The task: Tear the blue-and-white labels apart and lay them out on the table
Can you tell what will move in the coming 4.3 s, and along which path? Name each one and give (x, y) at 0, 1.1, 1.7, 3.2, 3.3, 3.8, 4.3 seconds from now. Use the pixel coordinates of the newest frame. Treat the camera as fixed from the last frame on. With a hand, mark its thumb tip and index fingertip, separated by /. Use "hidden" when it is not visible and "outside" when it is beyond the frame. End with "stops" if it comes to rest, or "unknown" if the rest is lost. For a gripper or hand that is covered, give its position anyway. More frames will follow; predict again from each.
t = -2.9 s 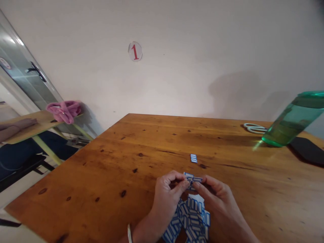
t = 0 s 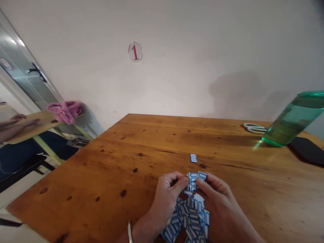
small blue-and-white label sheet: (196, 177) (194, 176) (193, 179) (193, 180) (192, 182) stops
left hand: (190, 178)/(191, 186) (188, 180)/(183, 164) (191, 184)/(190, 181) (187, 181)/(188, 195) (180, 173)/(184, 179) (182, 202)/(181, 176) (185, 209)/(182, 179)
right hand: (196, 179)/(192, 180) (195, 178)/(194, 182) (190, 184)/(186, 183) (198, 181)/(194, 186) (198, 183)/(192, 187) (196, 186)/(192, 191) (196, 186)/(191, 188)

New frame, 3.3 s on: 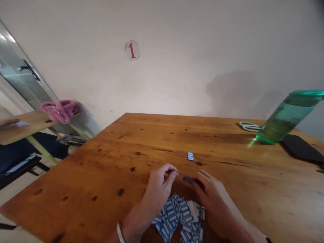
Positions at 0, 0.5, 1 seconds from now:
left hand: (176, 171)/(181, 177) (179, 199)/(178, 174) (182, 206)/(179, 176)

